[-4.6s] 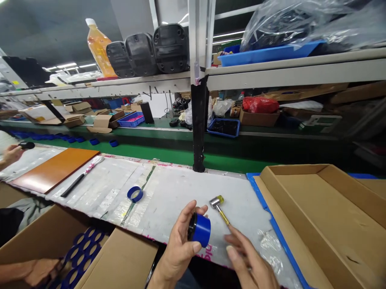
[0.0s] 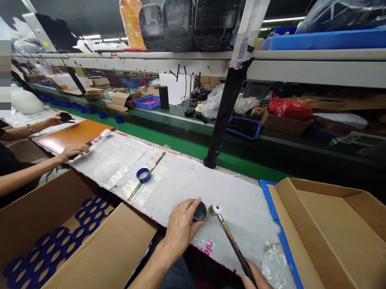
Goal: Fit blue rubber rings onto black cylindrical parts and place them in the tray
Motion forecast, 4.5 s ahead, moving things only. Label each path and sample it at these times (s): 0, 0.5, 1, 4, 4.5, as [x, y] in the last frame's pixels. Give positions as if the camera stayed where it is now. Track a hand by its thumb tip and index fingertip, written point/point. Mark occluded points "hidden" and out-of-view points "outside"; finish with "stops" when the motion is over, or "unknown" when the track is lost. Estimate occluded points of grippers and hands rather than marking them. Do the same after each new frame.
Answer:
black cylinder with blue ring: [200, 212] [193, 208] [200, 218] [200, 139] [200, 139]
blue rubber ring: [144, 175] [144, 175] [144, 175] [144, 175] [162, 178]
left hand: [201, 221]/[203, 197] [198, 215]/[195, 195] [201, 237]/[197, 202] [148, 190]/[146, 181] [161, 173]/[159, 169]

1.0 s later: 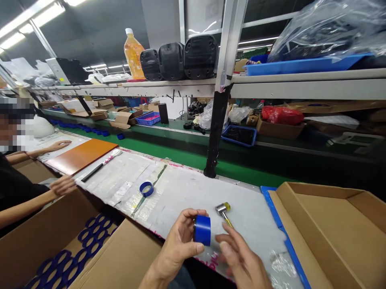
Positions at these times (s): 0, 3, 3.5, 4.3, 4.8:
black cylinder with blue ring: [202, 230] [196, 151] stops
blue rubber ring: [147, 189] [147, 189] [164, 192] [206, 232] [209, 239]
black cylindrical part: hidden hidden hidden [219, 238] [218, 247]
left hand: [203, 248]/[198, 214] [151, 205]/[149, 196] [163, 187]/[161, 183] [199, 212]/[212, 216] [204, 214]/[215, 231]

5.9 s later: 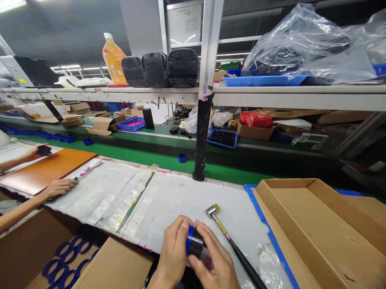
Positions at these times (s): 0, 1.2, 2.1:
blue rubber ring: [190, 240] hidden [187, 226]
black cylindrical part: [198, 245] hidden [187, 223]
left hand: [186, 220]/[194, 234] [205, 206]/[198, 188] [195, 200]/[192, 184]
right hand: [194, 254]/[197, 228] [156, 204]/[166, 204] [197, 180]/[188, 177]

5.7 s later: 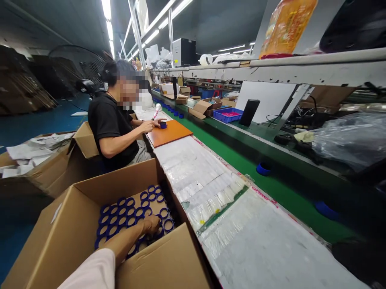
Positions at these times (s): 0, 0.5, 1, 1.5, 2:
blue rubber ring: hidden [156, 228] [150, 208] outside outside

